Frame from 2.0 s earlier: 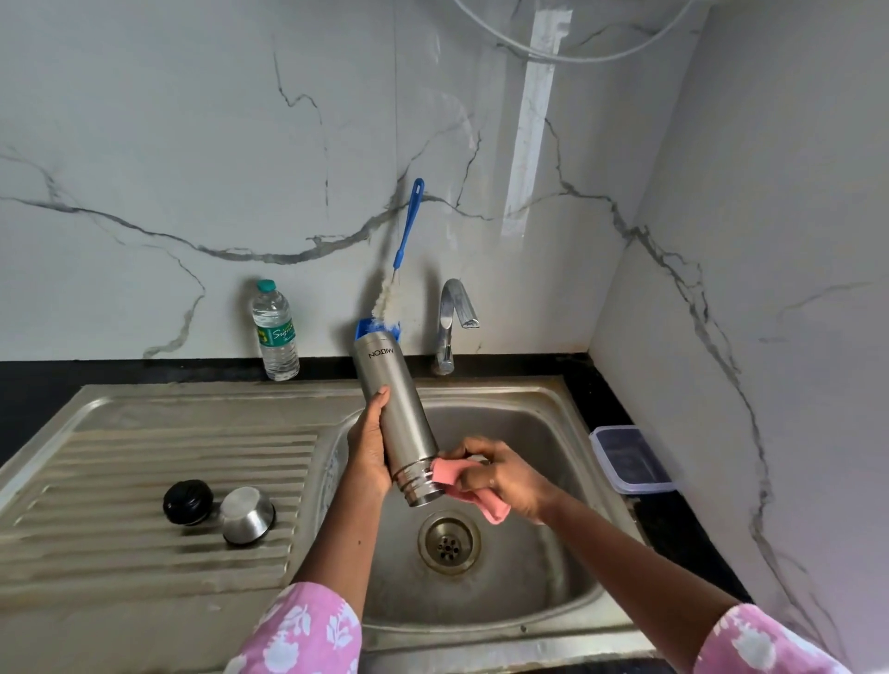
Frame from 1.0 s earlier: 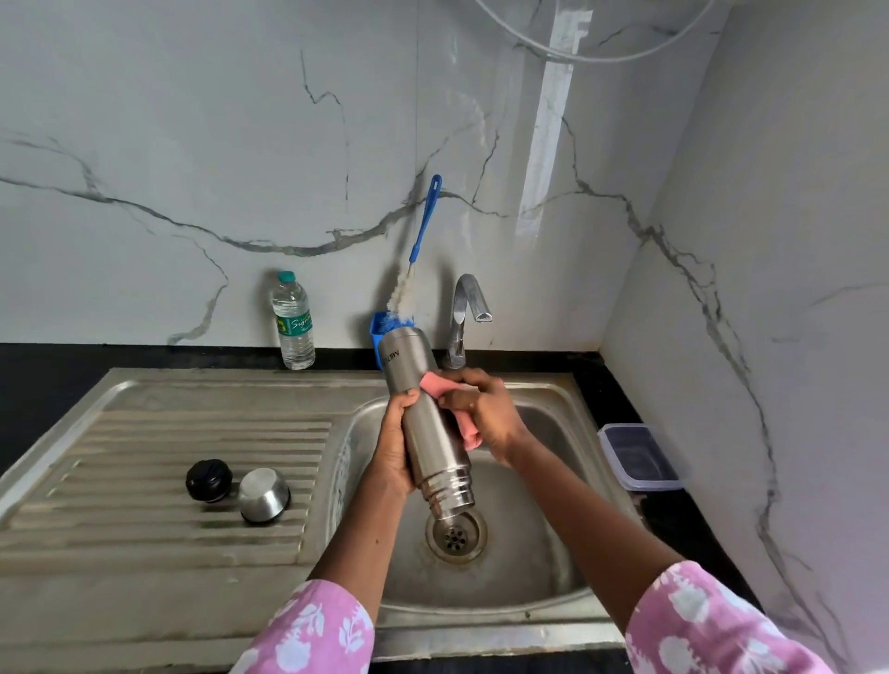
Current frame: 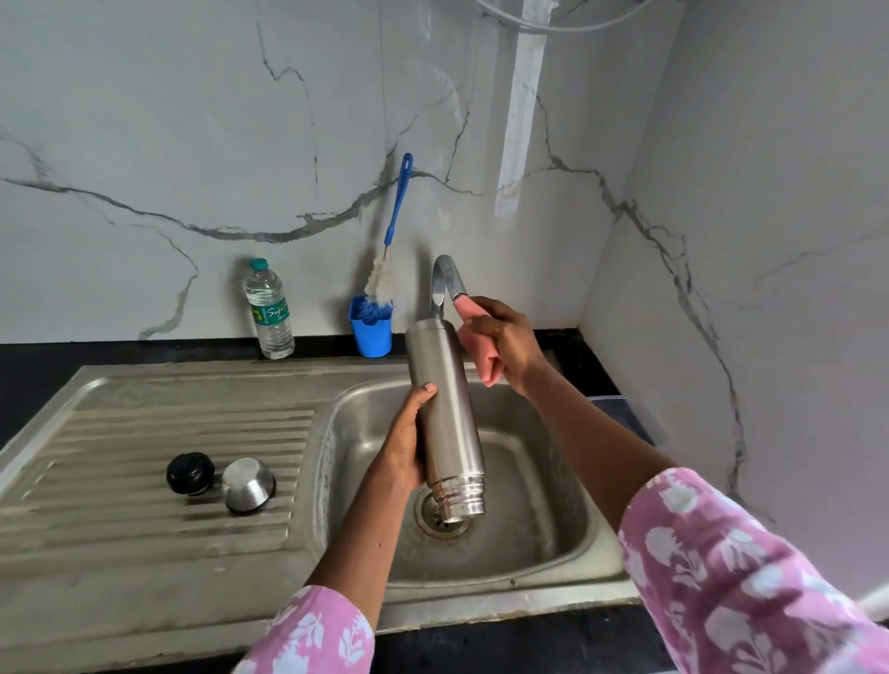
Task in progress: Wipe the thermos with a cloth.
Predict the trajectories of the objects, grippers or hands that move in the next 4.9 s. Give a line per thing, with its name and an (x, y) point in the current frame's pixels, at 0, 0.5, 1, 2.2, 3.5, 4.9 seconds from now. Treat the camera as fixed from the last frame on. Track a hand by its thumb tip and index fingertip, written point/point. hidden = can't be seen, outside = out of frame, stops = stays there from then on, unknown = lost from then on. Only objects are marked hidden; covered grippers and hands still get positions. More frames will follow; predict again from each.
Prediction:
stainless steel thermos: (446, 417) (426, 416) (401, 411) (427, 415) (438, 417) (441, 419)
pink cloth: (478, 341) (453, 395) (489, 493) (446, 381) (456, 346) (464, 358)
left hand: (446, 388)/(461, 400) (424, 384)/(454, 396) (404, 380)/(416, 398) (429, 385)/(453, 397) (446, 384)/(453, 392) (453, 392)/(459, 395)
right hand: (472, 330)/(464, 305) (436, 396)/(430, 376) (478, 492)/(451, 481) (429, 382)/(434, 369) (436, 337)/(432, 314) (447, 346)/(446, 325)

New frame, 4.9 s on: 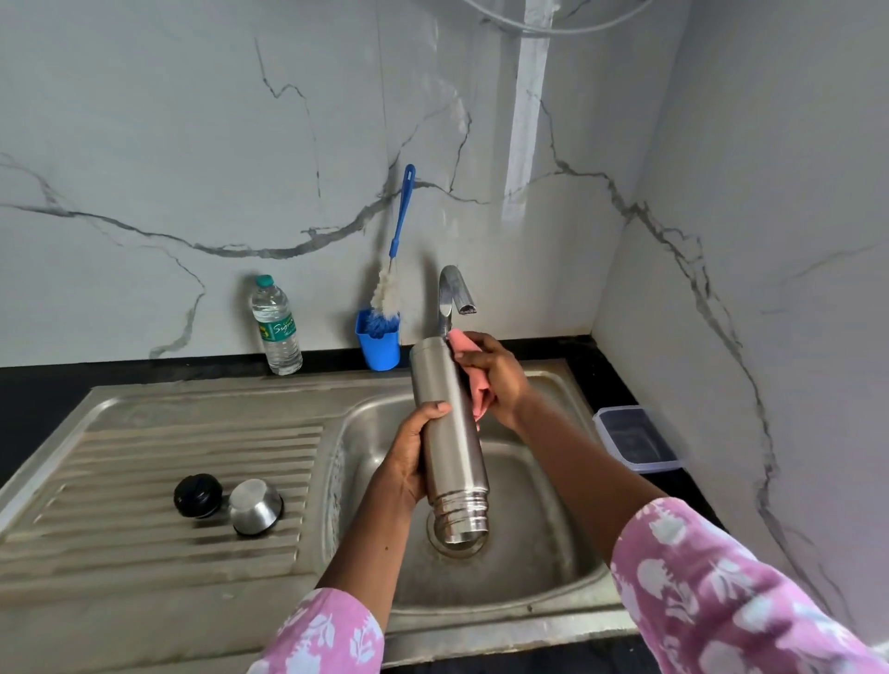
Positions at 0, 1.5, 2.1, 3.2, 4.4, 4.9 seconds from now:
stainless steel thermos: (450, 438) (438, 451) (431, 476) (438, 474) (445, 441) (447, 450)
pink cloth: (472, 372) (446, 365) (411, 403) (423, 366) (452, 358) (444, 399)
left hand: (461, 410)/(468, 411) (465, 472)/(435, 412) (462, 470)/(426, 420) (453, 429)/(411, 408) (473, 442)/(426, 402) (475, 451)/(427, 402)
right hand: (454, 361)/(453, 339) (443, 370)/(422, 361) (406, 409)/(413, 386) (416, 372)/(424, 349) (444, 348)/(438, 341) (425, 376)/(428, 379)

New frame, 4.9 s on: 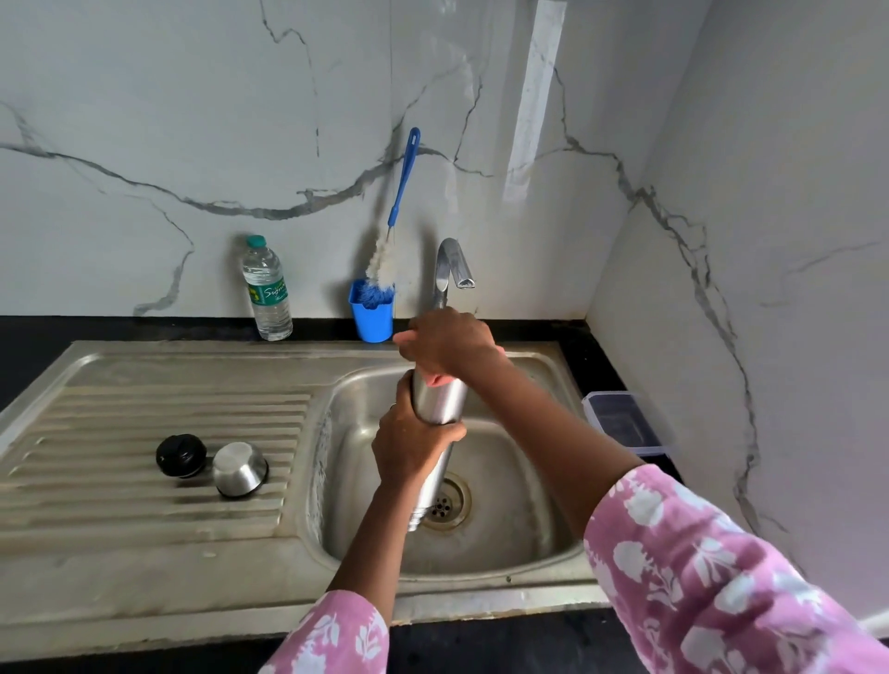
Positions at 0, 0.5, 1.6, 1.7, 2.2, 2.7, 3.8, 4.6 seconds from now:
stainless steel thermos: (436, 424) (427, 409) (428, 385) (427, 382) (439, 389) (444, 394) (129, 335) (77, 392)
pink cloth: (436, 372) (465, 357) (482, 335) (478, 337) (460, 347) (490, 338) (231, 398) (175, 430)
left hand: (464, 426)/(419, 375) (455, 416)/(403, 367) (454, 409)/(413, 340) (453, 407)/(407, 343) (465, 406)/(427, 330) (467, 420)/(428, 352) (179, 350)/(100, 313) (126, 398)/(39, 378)
right hand: (418, 349)/(421, 352) (441, 323)/(428, 323) (439, 306)/(449, 314) (448, 300)/(454, 314) (444, 309)/(456, 312) (452, 303)/(455, 320) (198, 392)/(176, 357) (133, 421)/(119, 418)

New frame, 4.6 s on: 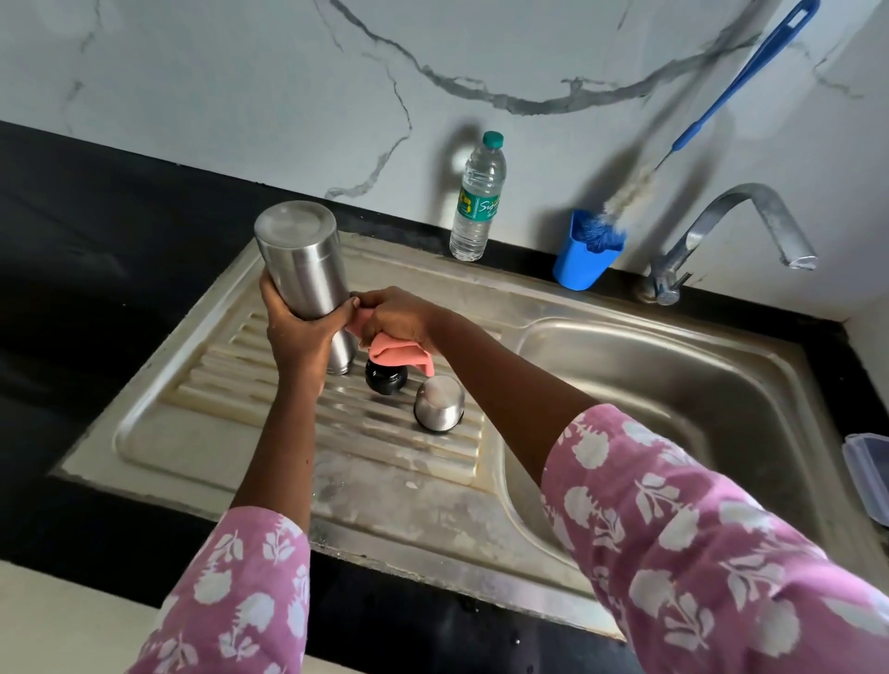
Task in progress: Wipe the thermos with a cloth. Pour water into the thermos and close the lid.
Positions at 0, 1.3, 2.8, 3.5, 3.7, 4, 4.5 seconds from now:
stainless steel thermos: (314, 285) (315, 284) hidden hidden hidden (303, 302) (303, 302)
pink cloth: (396, 349) (412, 340) (865, 441) (835, 472) (834, 470) outside outside
left hand: (357, 302)/(281, 261) (372, 295)/(261, 265) outside (878, 447)/(861, 434) outside (814, 420)/(811, 391) (568, 262)/(531, 234)
right hand: (362, 330)/(345, 320) (388, 332)/(376, 287) outside outside outside (835, 455)/(840, 441) (615, 247)/(611, 237)

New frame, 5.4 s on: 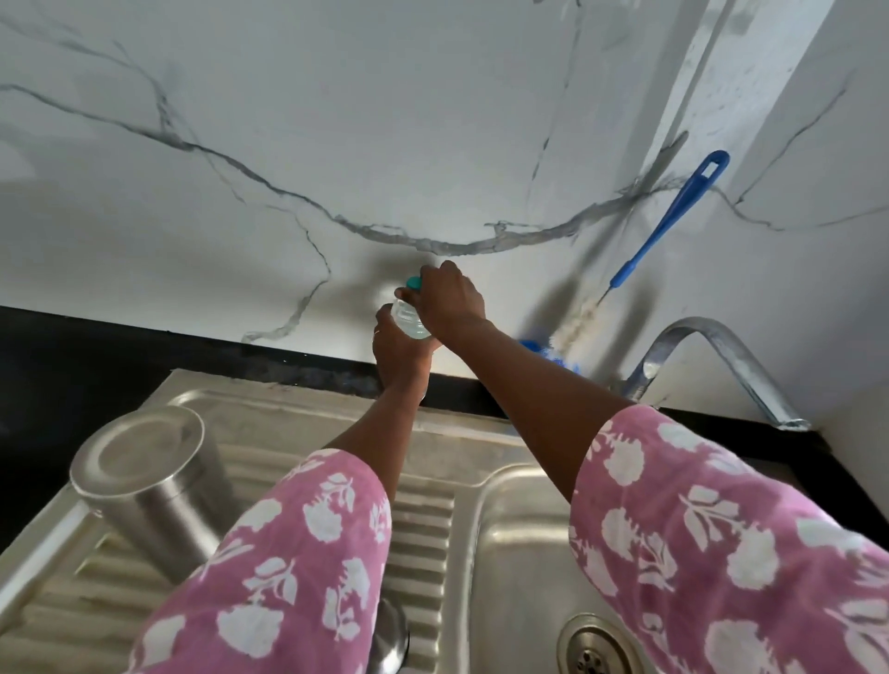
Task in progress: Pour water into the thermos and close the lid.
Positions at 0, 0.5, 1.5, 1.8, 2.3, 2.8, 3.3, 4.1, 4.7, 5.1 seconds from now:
stainless steel thermos: (164, 500) (164, 500) (164, 500) (164, 500) (164, 500) (164, 500) (164, 500) (170, 455) (365, 391) (521, 422)
clear plastic water bottle with green label: (410, 324) (409, 383) (401, 463) (402, 459) (399, 459) (403, 462) (400, 461) (402, 463) (522, 429) (680, 442)
teal bottle cap: (414, 282) (410, 326) (401, 394) (427, 363) (449, 460) (443, 476) hidden hidden (447, 472) (447, 472)
left hand: (437, 327)/(395, 306) (443, 382)/(401, 339) (438, 460)/(390, 407) (436, 460)/(388, 408) (436, 461)/(384, 409) (440, 462)/(389, 410) (366, 478)/(357, 430) (220, 512)/(211, 492) (410, 441)/(400, 354) (566, 440)/(526, 350)
right hand: (400, 286)/(424, 282) (400, 326)/(419, 333) (389, 423)/(394, 384) (418, 391)/(419, 363) (447, 478)/(452, 444) (435, 514)/(421, 450) (364, 505)/(398, 441) (362, 493)/(404, 437) (482, 455)/(520, 397) (641, 475)/(669, 406)

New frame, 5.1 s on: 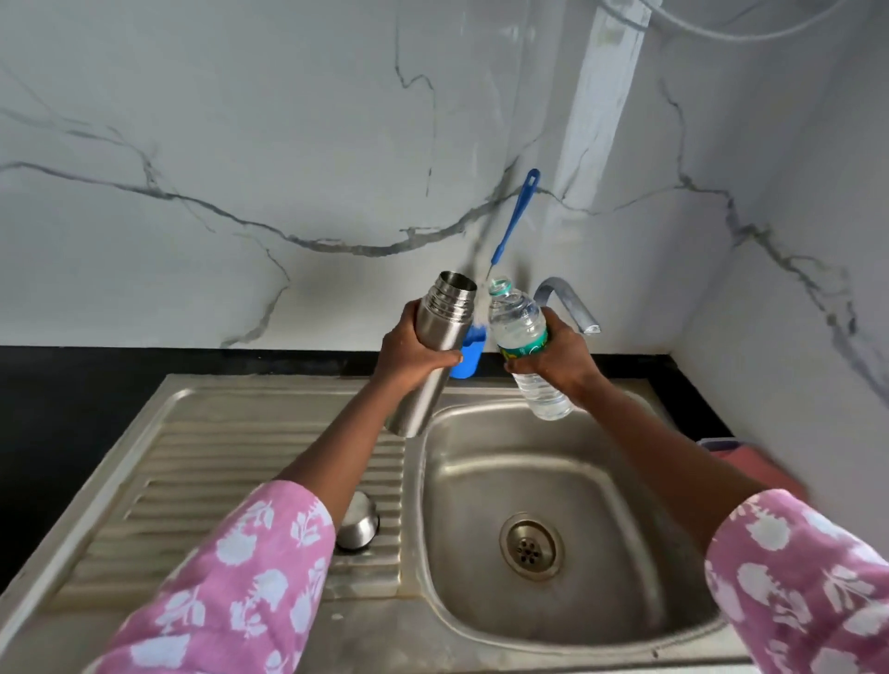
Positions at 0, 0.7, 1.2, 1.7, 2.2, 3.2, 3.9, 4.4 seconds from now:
stainless steel thermos: (433, 353) (528, 420) (546, 441) (547, 451) (548, 453) (543, 452) (543, 448) (536, 451)
clear plastic water bottle with green label: (528, 349) (613, 363) (628, 370) (633, 369) (634, 370) (632, 361) (631, 355) (627, 353)
left hand: (459, 357)/(431, 307) (536, 417)/(502, 366) (546, 435)/(515, 385) (550, 444)/(518, 393) (551, 444)/(517, 393) (547, 445)/(516, 395) (546, 438)/(514, 391) (542, 440)/(508, 393)
right hand: (505, 370)/(519, 328) (604, 396)/(593, 340) (628, 404)/(604, 343) (635, 405)/(613, 346) (634, 403)/(612, 341) (635, 393)/(608, 334) (633, 386)/(605, 328) (629, 384)/(602, 328)

